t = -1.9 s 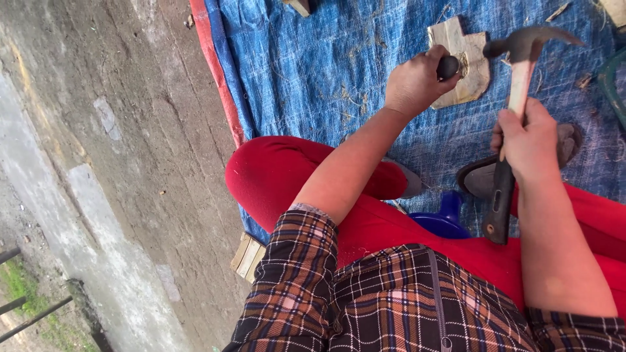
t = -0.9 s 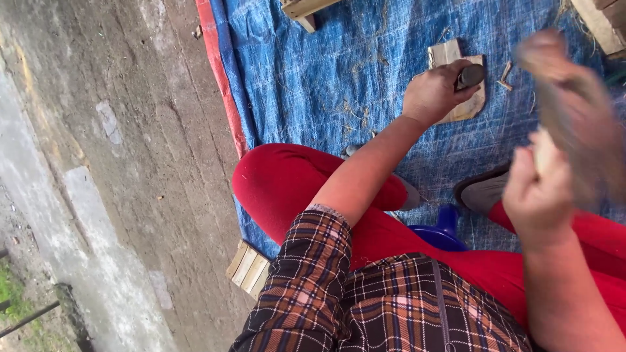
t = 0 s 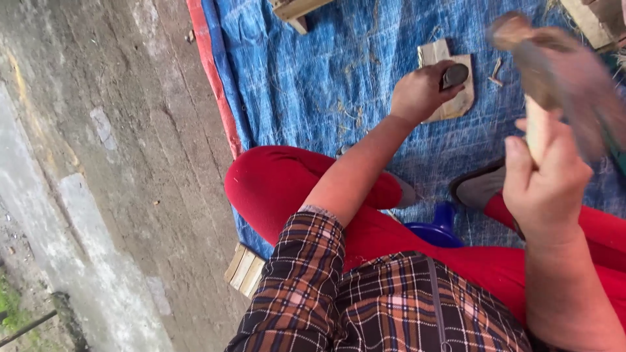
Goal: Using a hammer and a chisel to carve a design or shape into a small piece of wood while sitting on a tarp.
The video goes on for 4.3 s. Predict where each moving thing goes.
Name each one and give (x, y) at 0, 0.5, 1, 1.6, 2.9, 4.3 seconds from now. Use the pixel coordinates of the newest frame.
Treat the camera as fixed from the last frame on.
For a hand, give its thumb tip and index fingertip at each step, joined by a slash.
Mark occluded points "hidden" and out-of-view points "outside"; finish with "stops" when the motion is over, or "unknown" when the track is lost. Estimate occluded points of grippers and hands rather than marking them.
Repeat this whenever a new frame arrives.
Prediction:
claw hammer: (540, 122) (504, 134) (504, 111) (474, 117) (510, 159) (480, 118)
dark-handled chisel: (453, 76) (450, 79) (444, 79) hidden (433, 82) (436, 86)
left hand: (459, 86)/(451, 64) (458, 89)/(450, 69) (448, 96)/(440, 74) (434, 91)/(433, 95) (451, 96)/(448, 74) (422, 84)/(421, 87)
right hand: (518, 140)/(532, 121) (489, 143)/(499, 123) (488, 131)/(497, 124) (469, 129)/(478, 127) (489, 158)/(498, 128) (474, 130)/(484, 131)

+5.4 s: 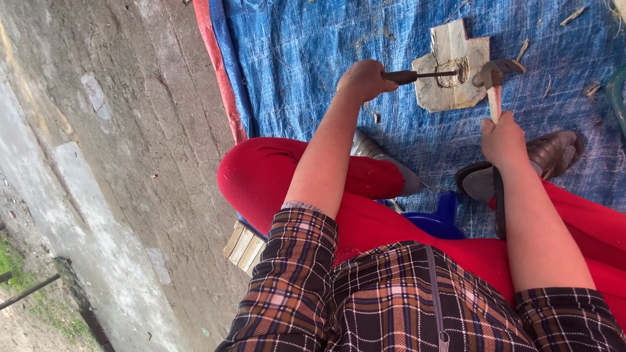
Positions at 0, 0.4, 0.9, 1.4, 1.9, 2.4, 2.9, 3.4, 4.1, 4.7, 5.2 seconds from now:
claw hammer: (496, 112) (497, 112) (499, 114) (500, 112) (502, 116) (503, 115) (503, 114) (503, 114) (503, 113) (504, 114) (510, 111)
dark-handled chisel: (409, 76) (407, 78) (405, 77) (405, 80) (414, 71) (424, 72) (431, 79) (437, 71) (461, 52) (462, 54) (467, 54)
small carved wooden piece: (452, 69) (452, 69) (452, 69) (452, 69) (452, 69) (467, 64) stops
left hand: (395, 89)/(382, 84) (392, 89)/(380, 87) (390, 89)/(377, 84) (388, 93)/(368, 93) (402, 79)/(379, 81) (390, 81)/(395, 66) (414, 94)/(400, 87) (420, 83)/(405, 78) (459, 60)/(464, 35) (460, 62)/(467, 37) (481, 67)/(477, 44)

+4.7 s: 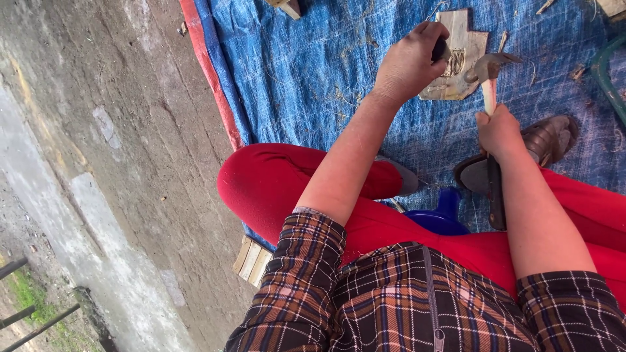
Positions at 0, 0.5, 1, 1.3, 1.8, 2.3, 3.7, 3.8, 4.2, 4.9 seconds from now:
claw hammer: (490, 106) (494, 101) (523, 109) (525, 101) (514, 99) (502, 103) (492, 94) (492, 94) (493, 94) (479, 87)
dark-handled chisel: (439, 51) (444, 50) (457, 48) (460, 49) (457, 51) (453, 52) hidden hidden hidden hidden
left hand: (438, 59)/(441, 34) (459, 61)/(453, 40) (464, 62)/(465, 37) (463, 62)/(465, 38) (458, 69)/(464, 42) (456, 70)/(461, 38) (443, 60)/(443, 61) (443, 61)/(442, 62) (438, 60)/(433, 54) (445, 59)/(445, 62)
right hand: (481, 115)/(489, 120) (484, 110)/(486, 116) (500, 122)/(505, 94) (507, 123)/(524, 86) (496, 116)/(514, 90) (489, 118)/(510, 109) (484, 104)/(496, 106) (484, 104)/(496, 106) (485, 104)/(498, 105) (479, 99)/(486, 100)

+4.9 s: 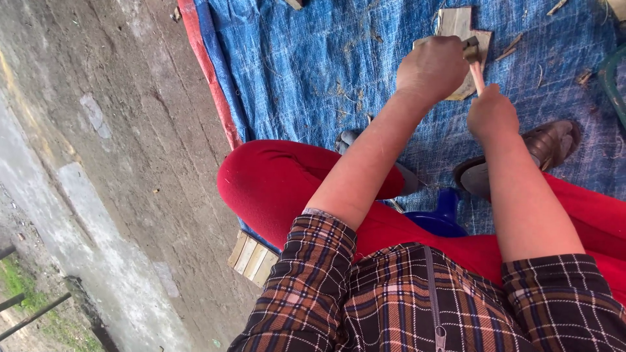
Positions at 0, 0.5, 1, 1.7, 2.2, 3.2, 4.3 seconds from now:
claw hammer: (481, 88) (486, 84) (488, 86) (490, 84) (490, 83) (499, 88) (503, 111)
dark-handled chisel: hidden (437, 58) (428, 61) (420, 62) (412, 64) (435, 61) (452, 51)
left hand: (448, 59)/(448, 61) (433, 60)/(430, 61) (424, 66)/(420, 55) (413, 65)/(411, 53) (397, 69)/(398, 56) (446, 65)/(443, 49) (461, 69)/(462, 39)
right hand: (480, 100)/(487, 101) (489, 101)/(494, 98) (489, 102)/(497, 99) (491, 100)/(499, 97) (490, 99)/(498, 96) (490, 97)/(492, 98) (487, 126)/(493, 121)

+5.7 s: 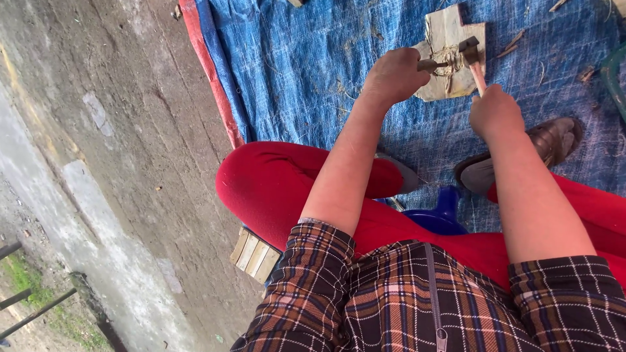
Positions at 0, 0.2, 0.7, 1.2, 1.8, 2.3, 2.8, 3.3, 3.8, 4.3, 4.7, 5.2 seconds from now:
claw hammer: (481, 88) (482, 87) (459, 89) (444, 83) (438, 97) (451, 121) (533, 230) (489, 257) (475, 230) (492, 196) (479, 202) (468, 216)
dark-handled chisel: (427, 66) (425, 66) (417, 78) (401, 77) (404, 67) (410, 70) (407, 63) (402, 70) (400, 109) (398, 115) (403, 103) hidden
small carved wooden piece: (449, 58) (449, 58) (449, 58) (449, 58) (449, 58) (449, 58) (428, 117) (417, 144) (424, 190) (420, 181) (419, 181) (412, 231)
left hand: (422, 76)/(415, 72) (419, 79)/(413, 73) (417, 89)/(406, 85) (398, 88)/(389, 75) (419, 77)/(397, 69) (407, 75)/(399, 61) (413, 76)/(396, 48) (416, 90)/(397, 63) (426, 114)/(393, 104) (399, 119)/(386, 146) (392, 107)/(379, 125) (411, 118)/(394, 126)
right hand: (477, 100)/(489, 102) (478, 98)/(490, 101) (464, 101)/(466, 105) (451, 95)/(450, 94) (439, 107)/(440, 110) (439, 122)/(440, 121) (514, 240)/(506, 219) (478, 268)/(485, 252) (453, 234)/(472, 212) (485, 183)/(481, 178) (469, 192)/(467, 187) (449, 198)/(464, 185)

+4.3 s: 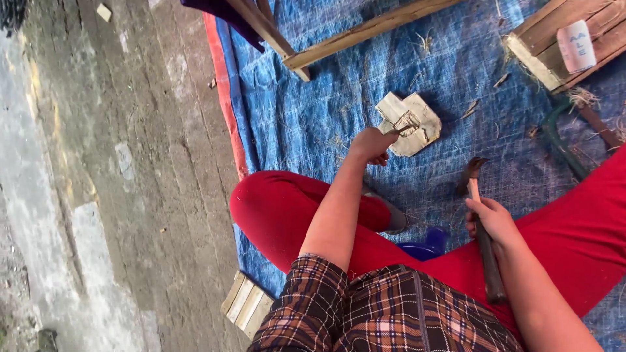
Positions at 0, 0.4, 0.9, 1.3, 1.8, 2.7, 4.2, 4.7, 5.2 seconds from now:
claw hammer: (479, 215) (469, 223) (461, 242) (457, 242) (457, 242) (473, 185) (451, 150) stops
dark-handled chisel: (395, 134) (399, 124) hidden hidden hidden hidden hidden hidden (421, 157)
small carved wooden piece: (409, 124) (407, 106) (402, 113) (402, 113) (402, 113) (402, 113) (428, 134) stops
left hand: (396, 136)/(385, 160) (390, 125)/(379, 141) (405, 137)/(392, 146) (410, 135)/(399, 132) (407, 135)/(398, 132) (412, 147)/(411, 156) (424, 146)/(420, 159) (424, 161)/(418, 170) (417, 166)/(410, 170)
right hand: (471, 202)/(469, 200) (459, 213)/(457, 211) (442, 222)/(455, 214) (436, 230)/(450, 220) (440, 226)/(446, 234) (468, 183)/(468, 176) (453, 160)/(456, 158) (454, 172)/(459, 165) (457, 164)/(459, 161)

